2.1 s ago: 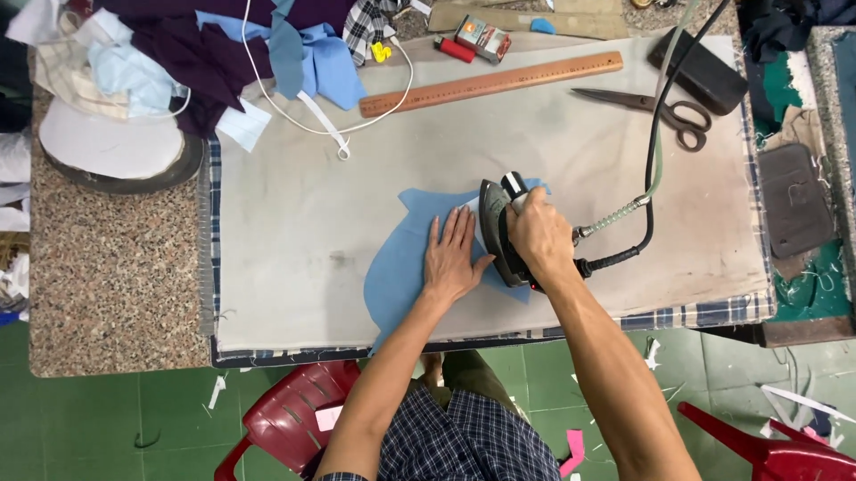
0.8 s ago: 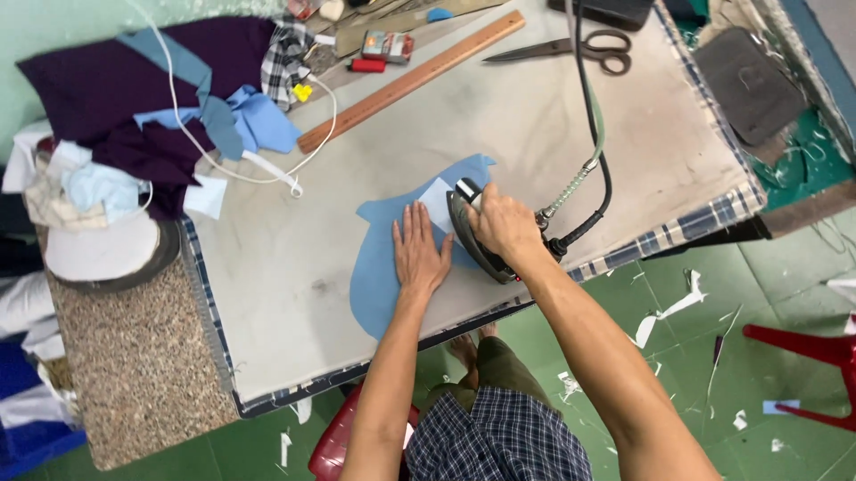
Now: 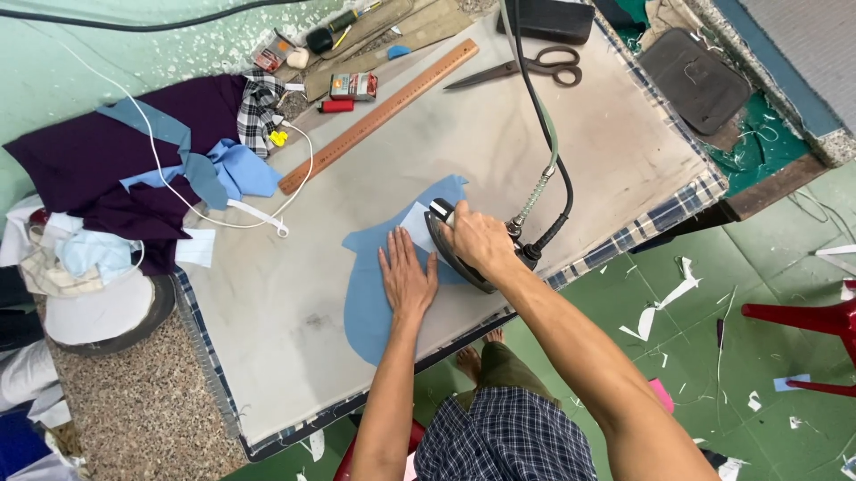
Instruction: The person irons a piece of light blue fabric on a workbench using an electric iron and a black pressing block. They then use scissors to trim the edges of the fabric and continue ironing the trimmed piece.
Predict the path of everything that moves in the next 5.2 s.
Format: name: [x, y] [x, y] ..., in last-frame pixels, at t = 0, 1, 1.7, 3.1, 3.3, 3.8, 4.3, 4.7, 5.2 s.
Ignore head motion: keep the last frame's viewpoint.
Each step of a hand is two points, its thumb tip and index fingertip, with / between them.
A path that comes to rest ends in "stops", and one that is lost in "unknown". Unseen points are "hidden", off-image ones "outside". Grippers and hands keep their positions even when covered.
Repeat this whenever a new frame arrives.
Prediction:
electric steam iron: [461, 247] [453, 234] [462, 227] [457, 232] [456, 234] [452, 268] [427, 241] [422, 238] [434, 246]
black pressing block: [547, 19] [547, 19] [539, 19] [356, 293] [356, 292] [352, 292] [352, 291] [353, 295] [331, 299]
left hand: [436, 254]/[405, 231] [425, 255]/[397, 232] [427, 319]/[400, 314] [380, 291]/[345, 271] [380, 289]/[346, 271] [375, 288]/[342, 272] [373, 285]/[342, 271] [376, 288]/[345, 274] [347, 285]/[316, 282]
right hand: [441, 227]/[461, 225] [429, 216]/[449, 205] [561, 45]/[573, 2] [439, 214]/[456, 196] [428, 208]/[449, 196] [431, 258]/[454, 240] [408, 231]/[434, 222] [398, 222]/[419, 211] [406, 232]/[431, 222]

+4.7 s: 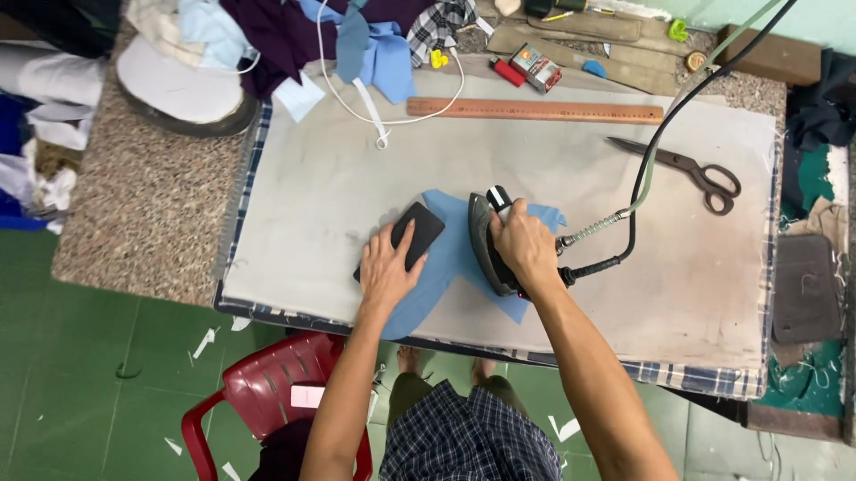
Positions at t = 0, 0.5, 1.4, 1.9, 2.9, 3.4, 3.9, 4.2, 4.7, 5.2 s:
electric steam iron: [498, 244] [504, 260] [502, 254] [501, 255] [503, 261] [497, 244] [498, 230] [501, 242] [503, 253] [502, 249]
black pressing block: [401, 243] [379, 232] [377, 234] [378, 233] [376, 238] stops
left hand: [426, 254]/[411, 222] [403, 232]/[382, 209] [402, 233]/[380, 210] [403, 233]/[380, 211] [441, 243]/[428, 214] [476, 253]/[455, 217] [475, 250]/[452, 214] [472, 251]/[451, 215] [463, 247]/[438, 216] [407, 241]/[381, 213]
right hand: [492, 217]/[514, 221] [493, 231]/[517, 238] [491, 223]/[518, 231] [491, 222]/[518, 231] [495, 232]/[521, 236] [492, 218]/[516, 228] [490, 202]/[516, 209] [493, 213]/[516, 221] [494, 226]/[519, 234] [490, 218]/[517, 226]

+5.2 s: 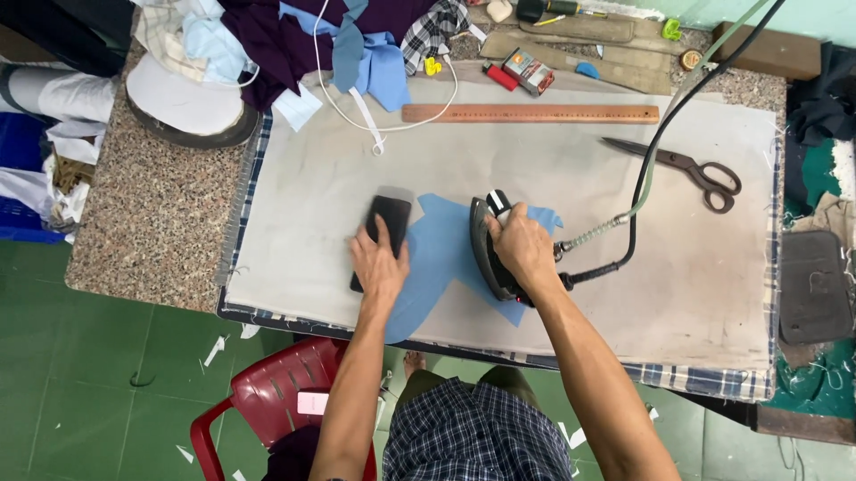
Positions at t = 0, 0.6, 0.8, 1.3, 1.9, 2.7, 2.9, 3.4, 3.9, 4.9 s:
electric steam iron: [499, 250] [496, 243] [499, 243] [537, 262] [656, 297] [612, 285] [528, 268] [491, 242] [511, 277] [513, 283]
black pressing block: [381, 242] [418, 248] [419, 247] [420, 249] [529, 285] [361, 288] stops
left hand: [405, 243]/[378, 216] [440, 249]/[423, 223] [442, 250]/[423, 224] [446, 251]/[426, 225] [546, 302]/[554, 270] [383, 286]/[355, 273] stops
right hand: [486, 218]/[513, 227] [486, 214]/[510, 223] [489, 212]/[511, 221] [528, 230]/[549, 237] [649, 274]/[671, 279] [599, 274]/[606, 251] [513, 253]/[522, 233] [474, 215]/[495, 205] [502, 249]/[521, 242] [504, 254]/[526, 247]

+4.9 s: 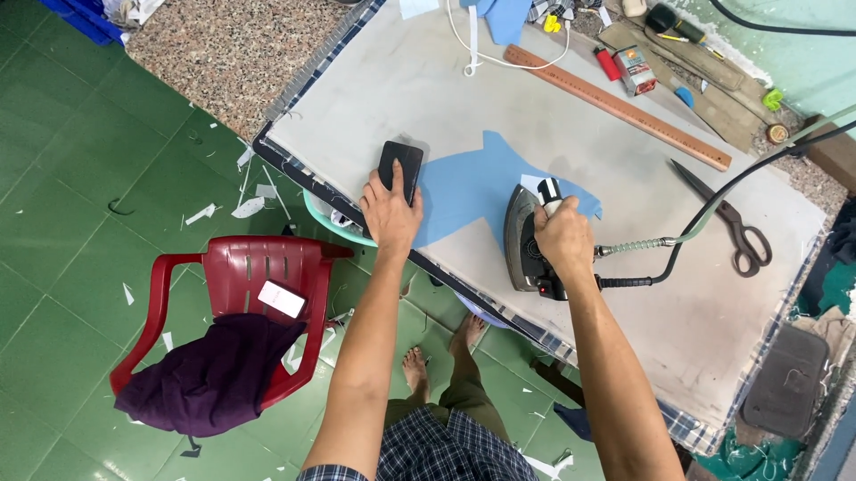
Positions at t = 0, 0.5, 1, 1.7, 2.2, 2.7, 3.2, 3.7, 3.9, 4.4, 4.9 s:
electric steam iron: [534, 240] [530, 242] [530, 217] [536, 198] [539, 188] [538, 199] [533, 231] [527, 264] [527, 264] [532, 230] [528, 206]
black pressing block: [393, 186] [412, 186] [425, 180] stops
left hand: [416, 190]/[395, 164] [431, 196]/[417, 165] [445, 186]/[433, 155] stops
right hand: [541, 208]/[562, 213] [539, 204]/[559, 215] [541, 172]/[561, 185] [545, 147]/[566, 159] [547, 135]/[568, 147] [546, 156]/[568, 159] [540, 198]/[562, 202] [535, 232]/[558, 241] [531, 227]/[558, 243] [538, 187]/[561, 200] [539, 166]/[558, 172]

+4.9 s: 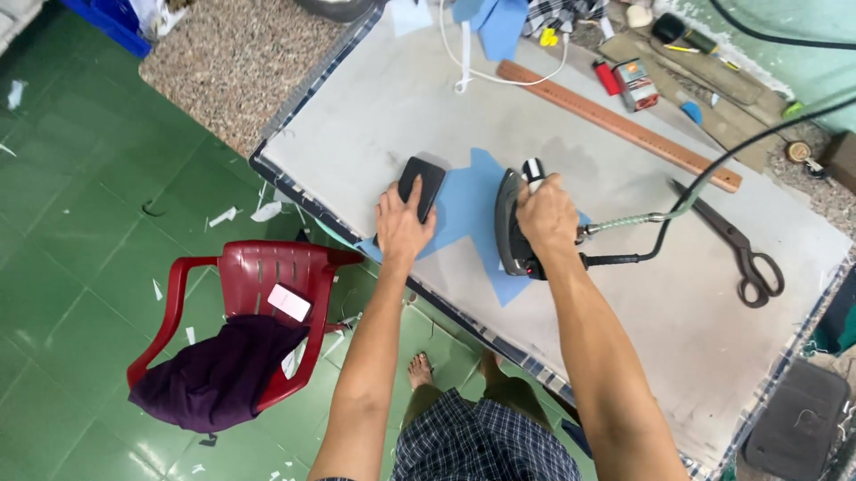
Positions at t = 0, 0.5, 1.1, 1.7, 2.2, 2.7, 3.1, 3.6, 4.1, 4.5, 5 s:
electric steam iron: [522, 223] [536, 248] [696, 403] [817, 437] [793, 435] stops
black pressing block: [413, 198] [410, 202] [578, 265] [756, 373] [744, 366] stops
large tailor scissors: [733, 237] [733, 237] [733, 237] [733, 237] [727, 237] [686, 286] [536, 394] [545, 336] [537, 308] [537, 309] [543, 277]
left hand: [433, 208]/[418, 177] [433, 208]/[420, 180] [604, 286]/[607, 246] [778, 400]/[787, 357] [632, 306]/[621, 260] [559, 275]/[548, 230] [499, 323]/[508, 283] [508, 286]/[522, 269] [512, 289]/[523, 281] stops
right hand: [526, 186]/[545, 192] [536, 220]/[558, 225] [738, 390]/[752, 409] [806, 478]/outside [737, 289]/[751, 261] [662, 323]/[681, 316] [530, 442]/[523, 438] [552, 382]/[520, 381] [531, 347]/[514, 348] [529, 359]/[514, 365] [532, 319]/[518, 327]

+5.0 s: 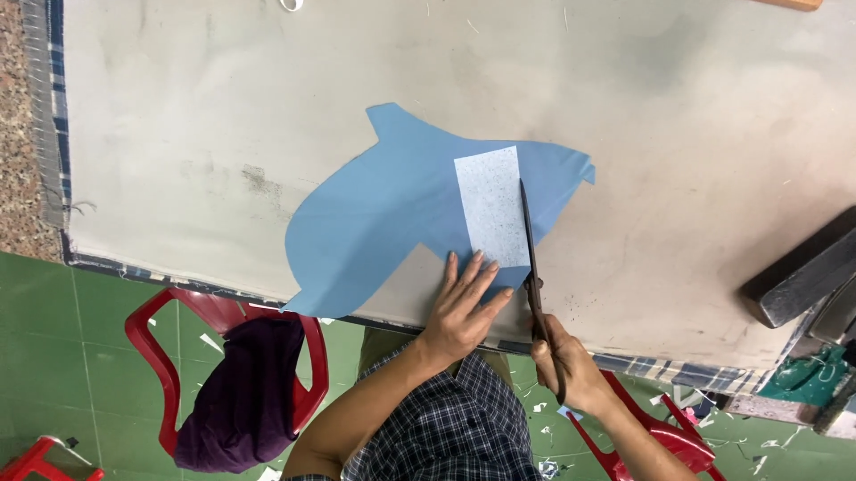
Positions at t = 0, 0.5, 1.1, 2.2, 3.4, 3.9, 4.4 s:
large tailor scissors: [535, 285] [536, 255] [683, 375] [468, 363] [542, 316] [650, 373] [535, 375]
light blue fabric piece with white patch: [421, 210] [421, 210] [421, 210] [372, 265] [378, 269] [652, 283] [472, 216]
larger light blue fabric offcut: hidden hidden [611, 180] [678, 349] stops
left hand: [500, 295]/[512, 289] [494, 299]/[512, 295] [616, 301]/[608, 208] [427, 293]/[390, 237] [407, 246]/[382, 196] [621, 294]/[619, 274] [353, 240]/[324, 213]
right hand: [535, 346]/[519, 327] [535, 309]/[518, 314] [628, 411]/[622, 374] [479, 408]/[466, 362] [518, 360]/[510, 342] [595, 407]/[579, 370] [522, 424]/[520, 386]

